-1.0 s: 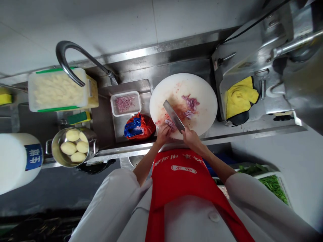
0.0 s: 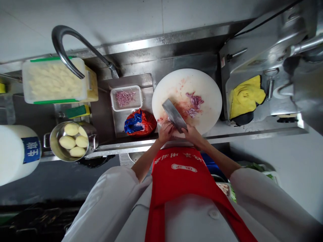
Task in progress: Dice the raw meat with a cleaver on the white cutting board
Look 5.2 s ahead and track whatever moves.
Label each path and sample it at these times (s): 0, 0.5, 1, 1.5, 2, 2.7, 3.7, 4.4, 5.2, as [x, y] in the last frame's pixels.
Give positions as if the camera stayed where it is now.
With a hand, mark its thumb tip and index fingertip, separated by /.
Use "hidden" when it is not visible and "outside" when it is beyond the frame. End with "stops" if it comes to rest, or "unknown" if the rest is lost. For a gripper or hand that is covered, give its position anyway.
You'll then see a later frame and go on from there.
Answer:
steel cleaver: [175, 116] [177, 123] [171, 119] [167, 118] [174, 123] [171, 99] [177, 99] [192, 107] [169, 100]
small piece of raw meat: [173, 126] [172, 125] [171, 124] [171, 124] [171, 124] [171, 124] [171, 124] [180, 122] [176, 122]
left hand: [173, 128]/[174, 127] [173, 128]/[174, 127] [168, 110]/[165, 97] [164, 119]/[165, 118] [173, 126]/[174, 126] [164, 127]/[165, 126] [164, 127]/[165, 124] [180, 123]/[181, 116] [176, 124]/[174, 121]
right hand: [183, 130]/[184, 131] [186, 136]/[187, 136] [179, 131]/[179, 130] [179, 135]/[178, 128] [181, 134]/[182, 132] [179, 115]/[180, 115] [185, 114]/[186, 111] [200, 120]/[201, 118] [183, 118]/[185, 115]

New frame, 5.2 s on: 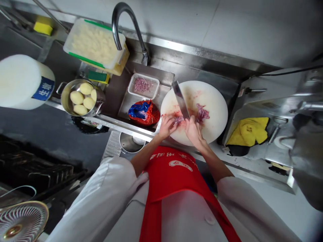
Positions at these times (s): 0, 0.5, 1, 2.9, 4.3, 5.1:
steel cleaver: [181, 101] [182, 115] [176, 116] [178, 127] [182, 111] [178, 103]
pile of raw meat strips: [202, 114] [202, 114] [202, 114] hidden [175, 120] [174, 120]
right hand: [185, 122]/[187, 121] [189, 130]/[190, 128] [184, 131]/[186, 129] [185, 140]/[185, 140] [187, 126]/[189, 125] [183, 121]/[186, 120]

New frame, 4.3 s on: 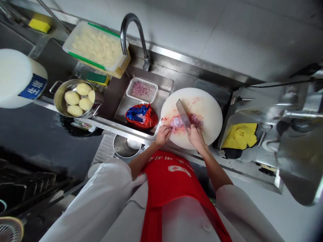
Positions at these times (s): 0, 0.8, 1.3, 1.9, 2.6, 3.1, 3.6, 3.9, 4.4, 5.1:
steel cleaver: [183, 114] [180, 106] [180, 116] [171, 114] [172, 116] [202, 111] [192, 120] [196, 118] [181, 106] [185, 109]
pile of raw meat strips: [177, 122] [176, 123] [176, 122] [191, 121] [191, 121] [185, 123] [181, 123] [181, 123] [176, 122] [175, 122]
left hand: [172, 131]/[173, 130] [170, 130]/[171, 130] [177, 128]/[179, 126] [174, 132]/[175, 130] [172, 130]/[172, 129] [179, 125]/[183, 123] [178, 126]/[176, 125] [181, 121]/[185, 118] [170, 118]/[170, 117] [167, 112]/[169, 111]
right hand: [188, 128]/[189, 128] [185, 123]/[186, 123] [183, 131]/[184, 130] [178, 129]/[179, 128] [179, 131]/[180, 131] [201, 129]/[202, 129] [193, 136]/[193, 137] [196, 134]/[197, 134] [189, 121]/[190, 120] [192, 121]/[193, 120]

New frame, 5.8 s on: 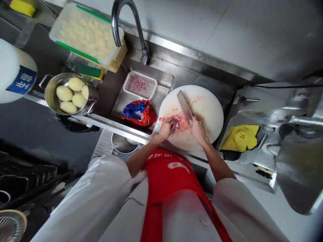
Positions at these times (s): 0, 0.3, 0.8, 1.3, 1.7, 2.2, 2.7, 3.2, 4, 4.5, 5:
steel cleaver: [185, 107] [175, 108] [187, 118] [186, 119] [185, 118] [186, 117] [177, 113] [180, 124] [178, 113] [187, 102] [214, 133]
pile of raw meat strips: [176, 124] [173, 124] [176, 126] [176, 126] [176, 124] [175, 124] [173, 124] [173, 124] [174, 125] [179, 124] [183, 123]
left hand: [175, 124]/[178, 124] [169, 122]/[170, 119] [177, 125]/[178, 125] [177, 130]/[178, 126] [178, 131]/[178, 129] [172, 134]/[174, 132] [173, 134]/[174, 131] [169, 133]/[170, 131] [173, 130]/[176, 126] [175, 134]/[176, 131] unknown
right hand: [191, 121]/[192, 120] [183, 123]/[185, 122] [192, 132]/[193, 130] [190, 133]/[190, 132] [188, 133]/[190, 131] [188, 133]/[189, 131] [179, 129]/[181, 127] [183, 140]/[184, 139] [179, 131]/[179, 131] [188, 116]/[189, 115] [210, 144]/[213, 147]

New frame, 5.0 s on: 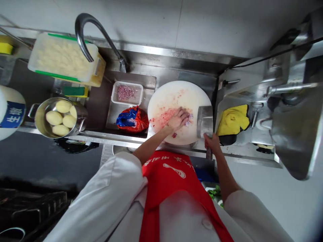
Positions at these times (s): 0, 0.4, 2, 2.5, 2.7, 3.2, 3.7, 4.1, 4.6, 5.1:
steel cleaver: [205, 122] [176, 116] [176, 122] [183, 121] [193, 124] [206, 128] [198, 116] [183, 105] [186, 111] [187, 116]
pile of raw meat strips: [175, 120] [179, 119] [128, 94] stops
long piece of raw meat: hidden hidden hidden [119, 104] [141, 104] [174, 114] [170, 119] [167, 122] stops
right hand: [203, 134]/[207, 136] [177, 133]/[176, 130] [173, 135]/[176, 138] [183, 134]/[183, 135] [192, 137]/[191, 138] [206, 143]/[205, 143] [199, 132]/[199, 132] [186, 121]/[187, 121] [190, 126]/[190, 125] [192, 128]/[192, 128]

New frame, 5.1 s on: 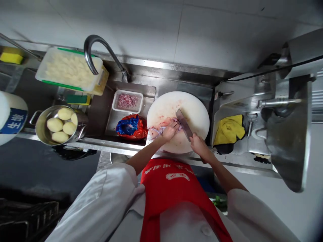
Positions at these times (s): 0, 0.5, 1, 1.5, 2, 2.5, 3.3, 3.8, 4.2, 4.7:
steel cleaver: [184, 124] [184, 107] [180, 107] [182, 117] [179, 109] [179, 112] [175, 114] [195, 111] [189, 115] [174, 113]
long piece of raw meat: [165, 129] [167, 126] [166, 128] [165, 129] [165, 131] [165, 132] [164, 136] [151, 128] [163, 122] [155, 131]
right hand: [189, 136]/[189, 136] [188, 124]/[189, 122] [184, 122]/[185, 121] [186, 132]/[187, 131] [183, 124]/[184, 122] [181, 126]/[182, 125] [178, 129]/[180, 127] [194, 125]/[195, 124] [191, 132]/[192, 130] [178, 129]/[180, 128]

